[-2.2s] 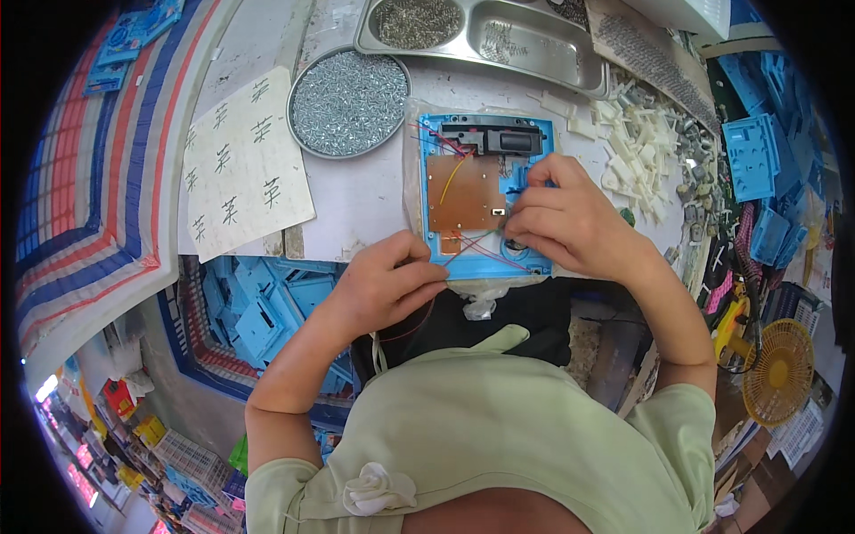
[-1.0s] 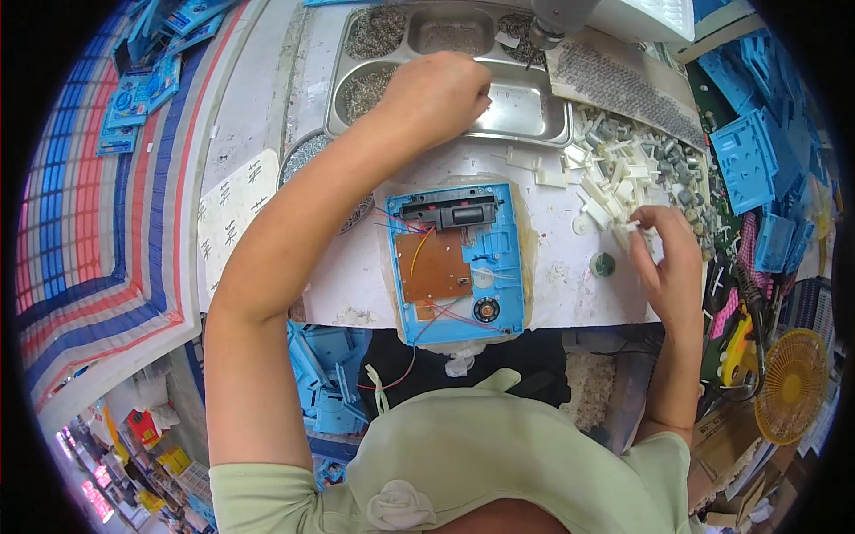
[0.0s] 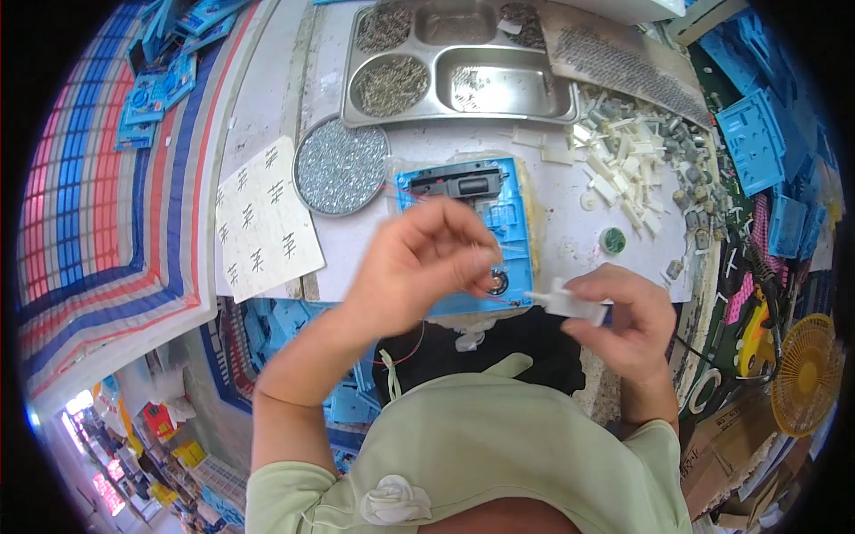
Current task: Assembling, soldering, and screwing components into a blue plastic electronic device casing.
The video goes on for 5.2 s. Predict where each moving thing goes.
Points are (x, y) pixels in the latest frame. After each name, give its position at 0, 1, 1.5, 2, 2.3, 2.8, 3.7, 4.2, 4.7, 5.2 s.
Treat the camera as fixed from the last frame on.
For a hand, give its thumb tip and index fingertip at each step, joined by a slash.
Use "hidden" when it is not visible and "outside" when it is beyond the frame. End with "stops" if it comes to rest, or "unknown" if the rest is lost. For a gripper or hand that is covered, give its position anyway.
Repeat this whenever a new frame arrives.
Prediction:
white plastic plunger piece: (572, 303) (606, 266) (542, 256) (507, 247) (495, 249) (509, 249) stops
small gray motor: (673, 270) (673, 270) (673, 270) (673, 270) (673, 270) (677, 272) (656, 246) (632, 241) (627, 239) (569, 276)
left hand: (485, 246)/(485, 233) (494, 258)/(504, 241) (477, 227)/(476, 219) (471, 233)/(468, 227) (466, 232)/(463, 229) (476, 252)/(482, 233) (631, 203)/(618, 202) (599, 85)/(604, 77) (632, 90)/(634, 73) (541, 305)/(546, 279)
right hand: (563, 324)/(574, 289) (611, 282)/(609, 247) (564, 269)/(562, 243) (529, 260)/(523, 237) (518, 265)/(508, 243) (668, 274)/(683, 268) (648, 274)/(662, 260) (635, 263)/(630, 228) (634, 252)/(621, 222) (574, 297)/(559, 241)

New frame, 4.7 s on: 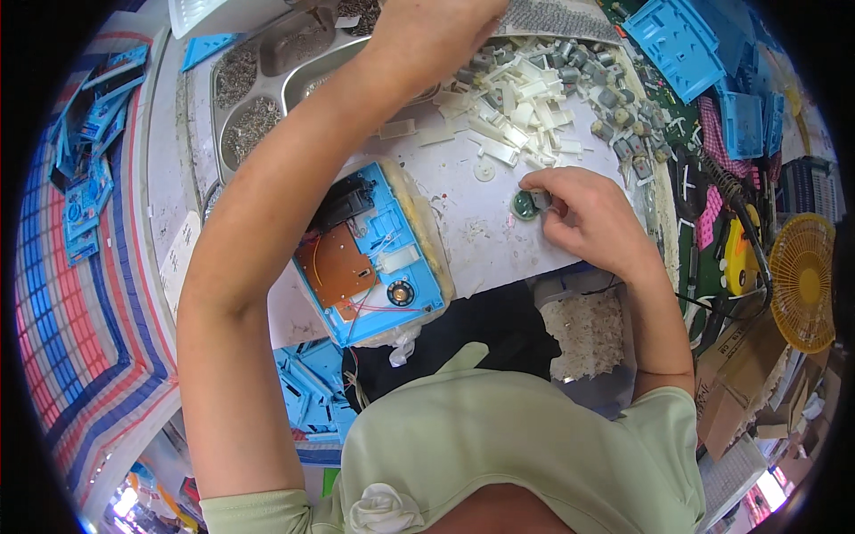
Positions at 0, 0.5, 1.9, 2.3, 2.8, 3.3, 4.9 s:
small gray motor: (540, 199) (461, 270) (422, 322) (440, 287) (390, 225) (395, 230) hidden
left hand: (495, 32)/(491, 12) (445, 307)/(438, 280) (413, 322)/(396, 314) (394, 280)/(373, 259) (386, 307)/(387, 296) (327, 255)/(314, 241) (344, 280)/(321, 255)
right hand: (557, 208)/(532, 180) (479, 289)/(451, 231) (437, 330)/(415, 313) (459, 287)/(438, 269) (414, 227)/(400, 204) (416, 229)/(406, 206) (374, 227)/(366, 220)

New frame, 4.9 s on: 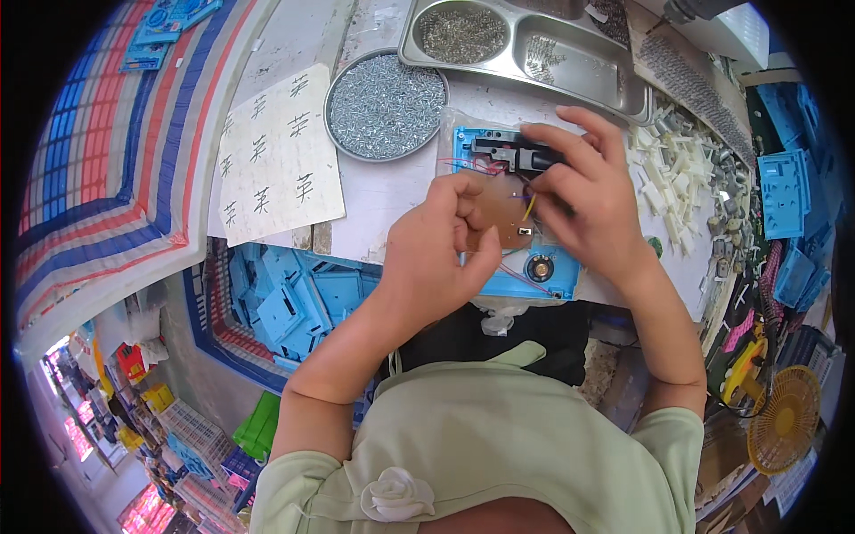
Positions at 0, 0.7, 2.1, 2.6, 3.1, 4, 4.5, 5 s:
black soldering iron: hidden hidden (673, 317) (626, 295) (623, 294) (633, 295) (642, 292) (648, 291)
left hand: (481, 227)/(473, 190) (554, 201)/(559, 182) (550, 204)/(554, 196) (550, 207)/(556, 198) (551, 205)/(556, 197) (553, 205)/(556, 196) (522, 196)/(531, 164) (528, 211)/(537, 197)
right hand: (542, 195)/(548, 186) (573, 198)/(583, 189) (659, 331)/(684, 311) (595, 283)/(621, 266) (593, 280)/(618, 266) (606, 279)/(630, 266) (619, 277)/(643, 263) (624, 275)/(648, 261)

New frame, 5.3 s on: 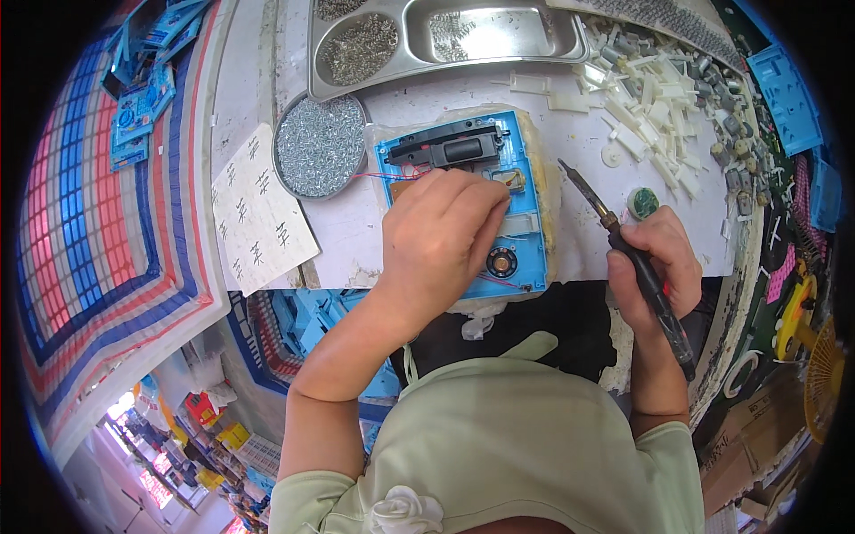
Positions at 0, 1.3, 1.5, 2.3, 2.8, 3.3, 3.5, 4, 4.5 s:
blue plastic casing with circuit board: (514, 210) (514, 210) (514, 210) (514, 210) (463, 207) (454, 215) stops
black soldering iron: (637, 267) (603, 280) (600, 283) (610, 279) (624, 273) (624, 235) (552, 179) (494, 143) (472, 156)
right hand: (604, 251)/(626, 230) (565, 269)/(584, 249) (566, 271)/(585, 252) (576, 268)/(598, 248) (592, 262)/(613, 243) (586, 239)/(615, 200) (513, 198)/(514, 128) (471, 163)/(442, 93) (468, 172)/(427, 122)

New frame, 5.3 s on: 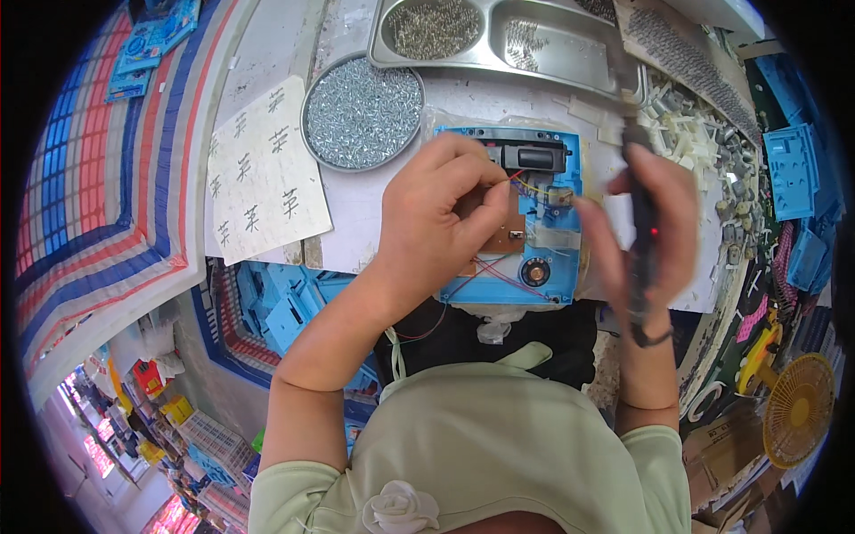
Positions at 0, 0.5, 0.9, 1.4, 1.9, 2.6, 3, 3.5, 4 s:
black soldering iron: (641, 207) (626, 273) (604, 271) (599, 270) (611, 271) (611, 259) (612, 258) (613, 256) (643, 280)
right hand: (579, 203)/(618, 151) (602, 269)/(627, 244) (578, 270)/(597, 249) (576, 263)/(585, 250) (589, 272)/(604, 255) (590, 256)/(601, 232) unknown

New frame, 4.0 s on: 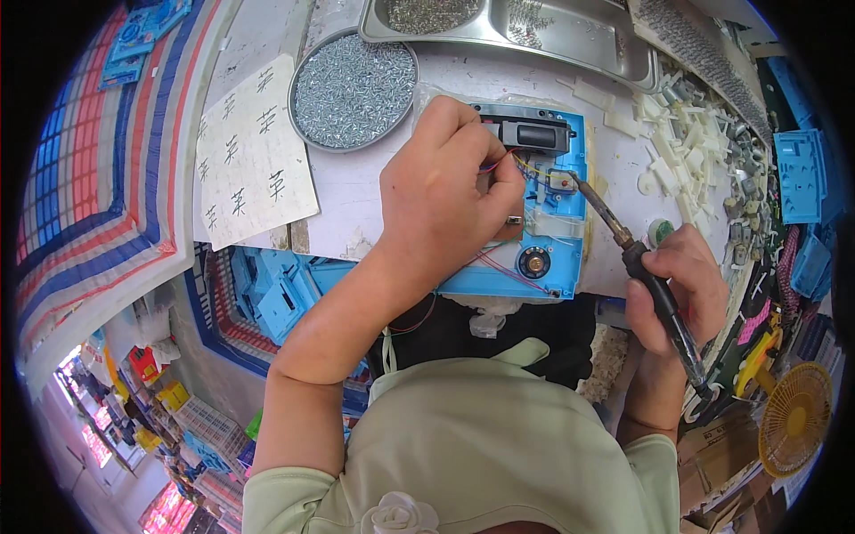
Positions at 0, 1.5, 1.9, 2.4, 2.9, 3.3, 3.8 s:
black soldering iron: (649, 276) (629, 230) (664, 291) (640, 285) (660, 299) (662, 295) (645, 288)
left hand: (499, 159)/(493, 160) (534, 217)/(538, 210) (509, 240)/(527, 230) stops
right hand: (627, 278)/(650, 254) (585, 242)/(624, 190) (661, 308)/(655, 278) (626, 295)/(619, 273) (644, 310)/(644, 283) (651, 310)/(649, 278) (631, 299)/(628, 273)

